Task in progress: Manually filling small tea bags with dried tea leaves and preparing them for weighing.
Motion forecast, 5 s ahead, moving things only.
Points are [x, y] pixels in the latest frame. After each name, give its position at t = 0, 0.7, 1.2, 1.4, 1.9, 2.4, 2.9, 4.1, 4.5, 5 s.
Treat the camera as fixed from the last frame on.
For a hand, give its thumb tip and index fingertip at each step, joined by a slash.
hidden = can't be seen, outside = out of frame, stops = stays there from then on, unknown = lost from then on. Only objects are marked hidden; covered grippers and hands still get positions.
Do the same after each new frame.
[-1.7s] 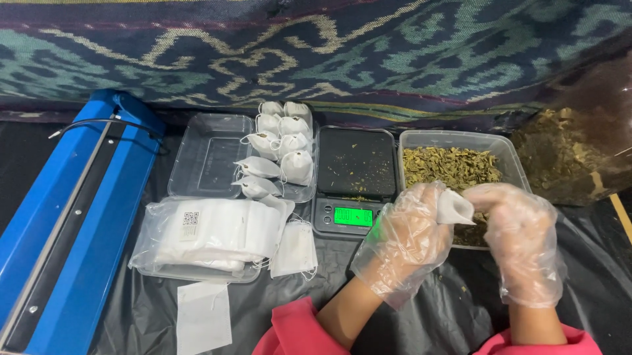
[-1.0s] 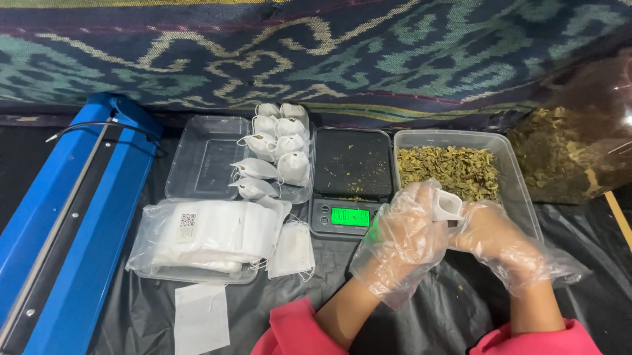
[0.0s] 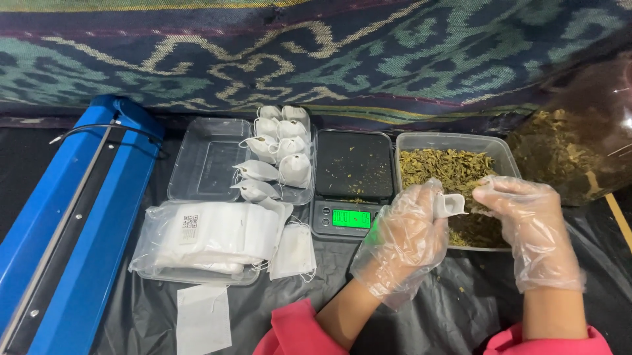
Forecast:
left hand: [441, 216]/[436, 180] [446, 213]/[436, 180] [442, 210]/[435, 177] [441, 210]/[434, 178] [443, 210]/[434, 176] [441, 211]/[435, 177] [430, 220]/[437, 202] [433, 201]/[430, 203] stops
right hand: [473, 195]/[481, 186] [451, 199]/[456, 186] [454, 192]/[452, 185] [460, 188]/[454, 184] [471, 183]/[463, 185] [455, 197]/[451, 184] [458, 189]/[456, 196] [447, 239]/[451, 228] [435, 239]/[438, 230] [456, 224]/[453, 222]

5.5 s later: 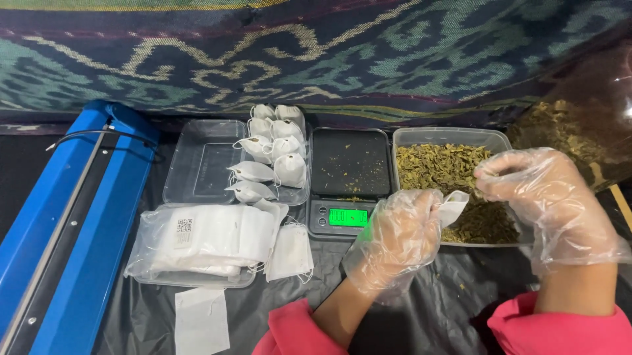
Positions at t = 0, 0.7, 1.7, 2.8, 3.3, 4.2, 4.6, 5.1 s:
small white drawstring tea bag: [451, 208] [448, 209] [447, 205] [443, 194] stops
right hand: [479, 190]/[479, 177] [461, 185]/[461, 180] [458, 184]/[453, 182] [452, 170]/[451, 185] [444, 229]/[458, 226] [435, 235]/[422, 213] [461, 220]/[451, 216] [463, 176]/[465, 170]

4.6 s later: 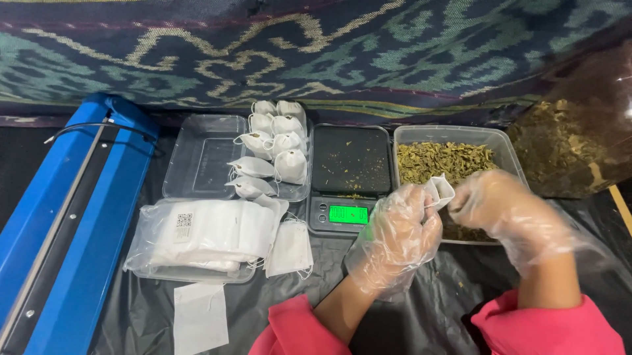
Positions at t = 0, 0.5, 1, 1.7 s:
right hand: [461, 219]/[451, 216] [464, 175]/[466, 170] [461, 165]/[460, 171] [469, 175]/[463, 176]

